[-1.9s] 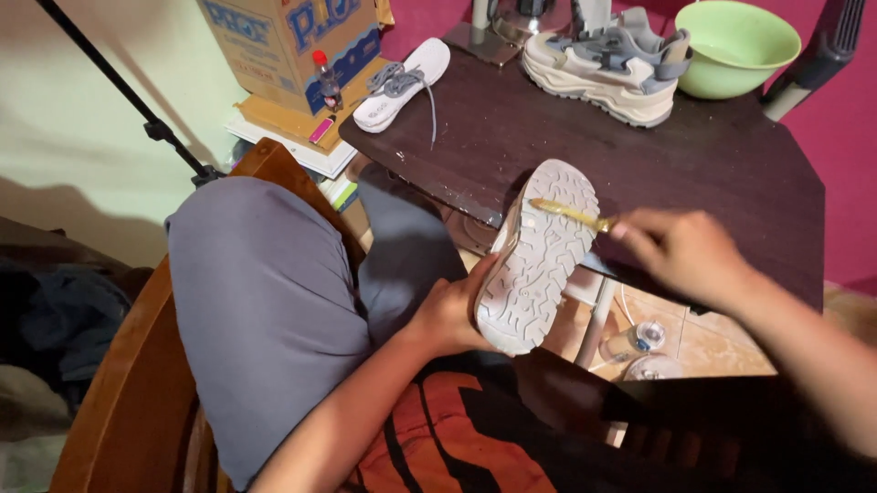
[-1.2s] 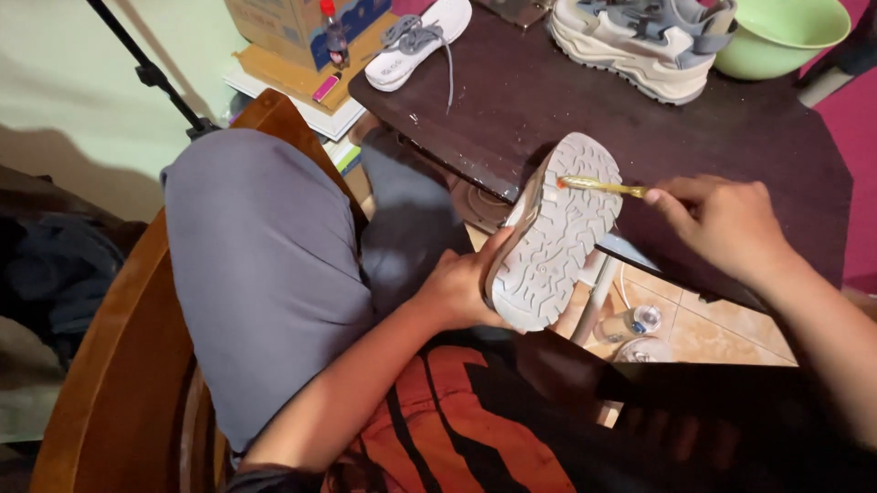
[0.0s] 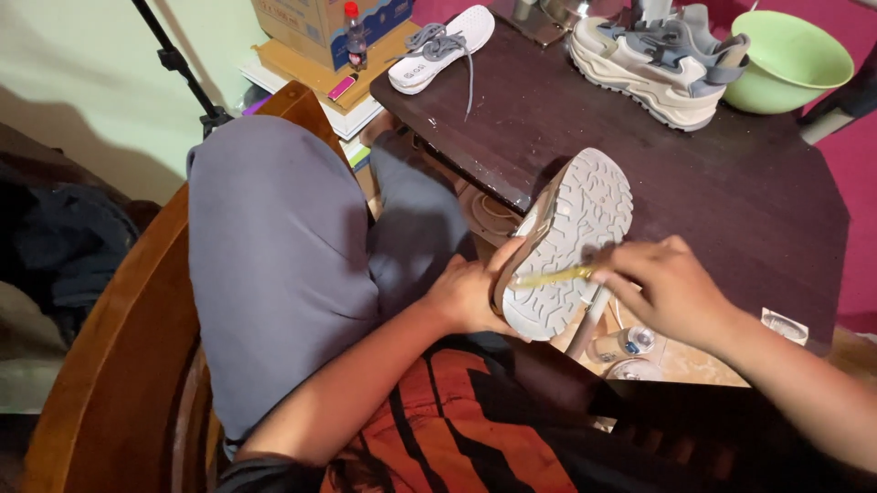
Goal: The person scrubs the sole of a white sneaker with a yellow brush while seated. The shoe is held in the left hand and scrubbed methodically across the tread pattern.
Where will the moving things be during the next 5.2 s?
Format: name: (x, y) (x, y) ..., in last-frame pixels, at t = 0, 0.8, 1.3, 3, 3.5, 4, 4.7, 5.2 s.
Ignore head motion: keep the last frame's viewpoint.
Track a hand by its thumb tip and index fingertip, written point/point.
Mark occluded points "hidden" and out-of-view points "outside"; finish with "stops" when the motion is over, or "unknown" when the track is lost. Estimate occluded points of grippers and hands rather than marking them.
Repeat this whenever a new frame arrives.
yellow toothbrush: (558, 277) (614, 203) outside hidden hidden hidden outside hidden
right hand: (595, 284)/(593, 283) (653, 218)/(660, 222) outside unknown

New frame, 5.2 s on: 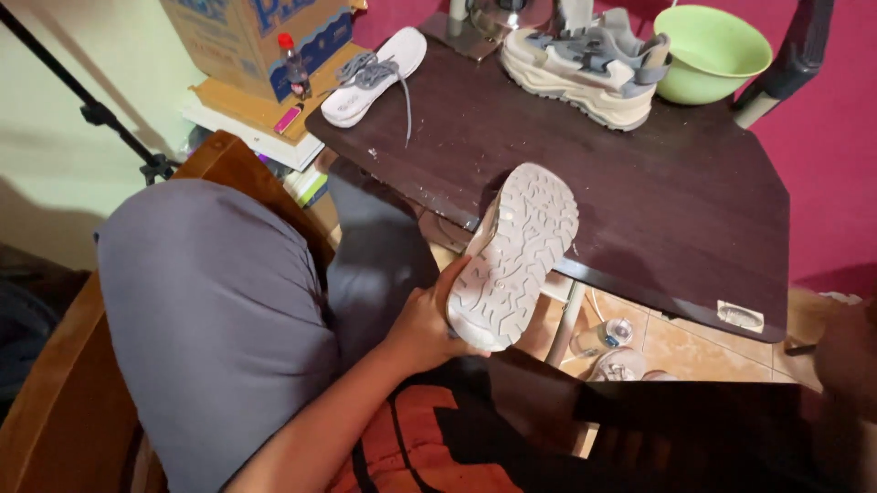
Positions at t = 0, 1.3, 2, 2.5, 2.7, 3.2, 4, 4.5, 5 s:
yellow toothbrush: hidden (577, 192) (583, 208) (577, 200) (590, 187) (556, 206) (559, 215) (577, 195) (576, 187)
right hand: (847, 313)/(838, 311) (630, 227)/(650, 255) (632, 231)/(680, 263) (625, 229)/(654, 264) (636, 215)/(645, 237) (610, 223)/(646, 252) (613, 229)/(660, 260) (620, 220)/(657, 254) (628, 223)/(635, 246)

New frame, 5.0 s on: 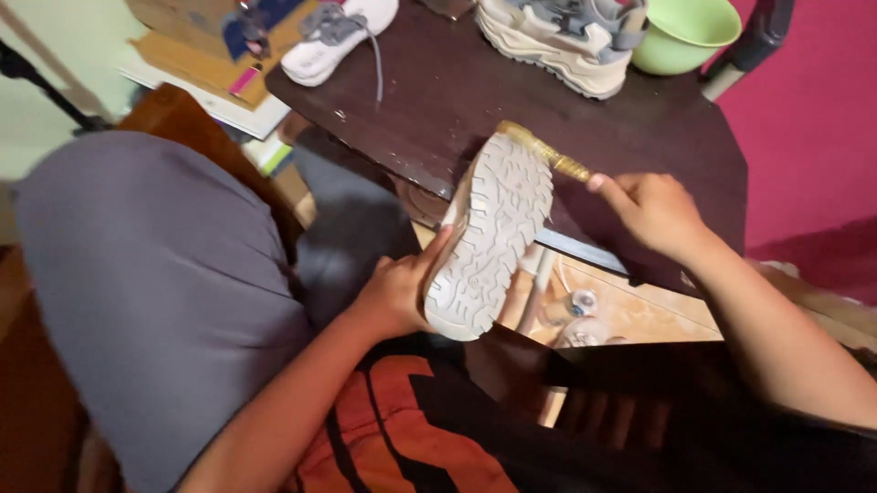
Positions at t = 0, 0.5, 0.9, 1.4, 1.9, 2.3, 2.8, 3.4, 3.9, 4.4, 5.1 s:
yellow toothbrush: (547, 153) (536, 166) (520, 227) (560, 148) (548, 155) (546, 159) (540, 167) (532, 199) (534, 189) (501, 268) (547, 194)
right hand: (597, 190)/(603, 213) (581, 196)/(602, 223) (578, 226)/(611, 242) (600, 175)/(635, 219) (590, 186)/(613, 224) (590, 190)/(617, 229) (586, 196)/(588, 218) (581, 211)/(622, 238) (584, 214)/(602, 229) (561, 271)/(581, 282) (596, 216)/(623, 238)

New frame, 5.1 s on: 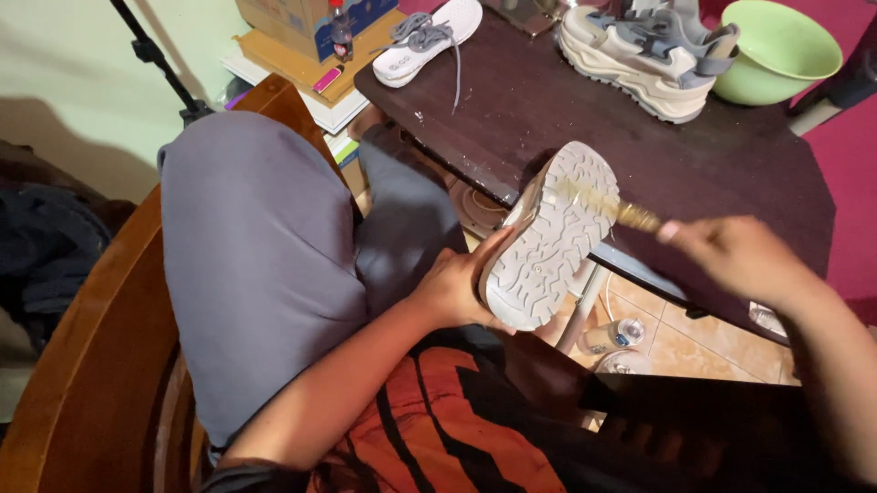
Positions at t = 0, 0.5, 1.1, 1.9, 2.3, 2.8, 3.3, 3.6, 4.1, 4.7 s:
yellow toothbrush: (612, 208) (555, 270) (585, 259) (560, 275) (592, 270) (559, 272) (555, 267) (610, 244) (609, 243) (604, 231)
right hand: (663, 235)/(688, 261) (612, 283)/(652, 309) (640, 268)/(647, 286) (622, 281)/(627, 290) (645, 272)/(666, 293) (626, 279)/(633, 295) (605, 276)/(636, 309) (657, 250)/(668, 267) (652, 248)/(669, 261) (648, 242)/(675, 257)

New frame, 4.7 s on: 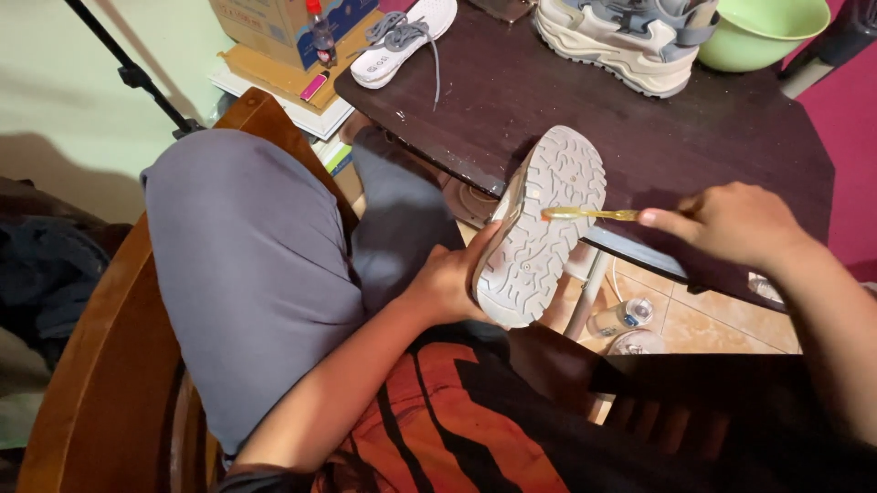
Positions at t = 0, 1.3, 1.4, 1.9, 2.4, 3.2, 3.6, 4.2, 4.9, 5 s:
yellow toothbrush: (592, 214) (549, 249) (581, 186) (603, 158) (568, 194) (624, 155) (621, 160) (628, 163) (588, 153) (590, 156)
left hand: (505, 324)/(497, 218) (502, 324)/(491, 221) (501, 325)/(490, 220) (503, 327)/(491, 221) (498, 317)/(488, 220) (492, 308)/(492, 224) (498, 315)/(492, 223) stops
right hand: (634, 220)/(665, 233) (595, 251)/(634, 273) (625, 207)/(665, 239) (642, 190)/(679, 228) (620, 209)/(624, 222) (681, 184)/(673, 185) (684, 186)/(674, 191) (684, 188)/(674, 188) (630, 188)/(627, 186) (636, 190)/(629, 192)

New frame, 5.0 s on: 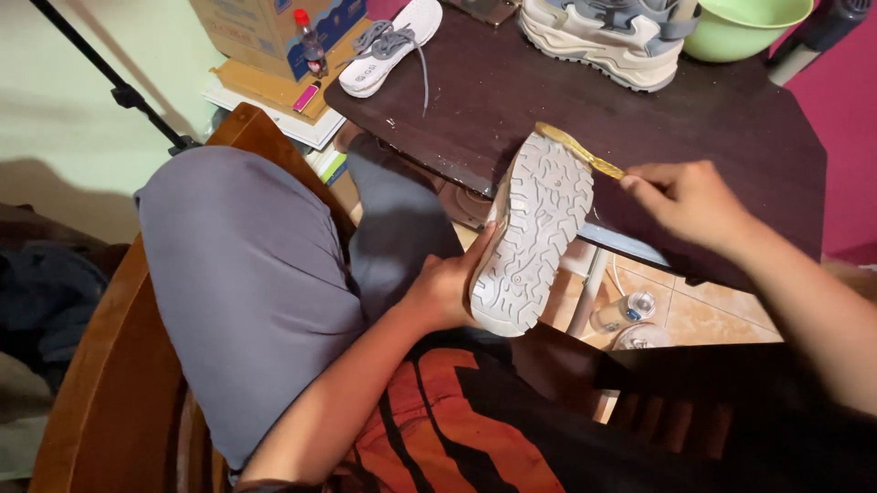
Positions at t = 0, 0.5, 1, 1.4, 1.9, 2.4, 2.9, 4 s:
yellow toothbrush: (581, 153) (555, 206) (567, 174) (590, 167) (580, 159) (617, 156) (645, 164) (606, 174)
left hand: (499, 318)/(483, 222) (499, 318)/(483, 222) (497, 314)/(487, 224) (489, 314)/(485, 225) (490, 314)/(488, 226) (494, 311)/(505, 233) (476, 299)/(513, 234) (490, 322)/(508, 234)
right hand: (629, 185)/(621, 187) (608, 221)/(603, 231) (623, 195)/(629, 199) (639, 195)/(637, 203) (629, 185)/(624, 177) (676, 181)/(665, 167) (701, 183)/(686, 182) (661, 198)/(644, 201)

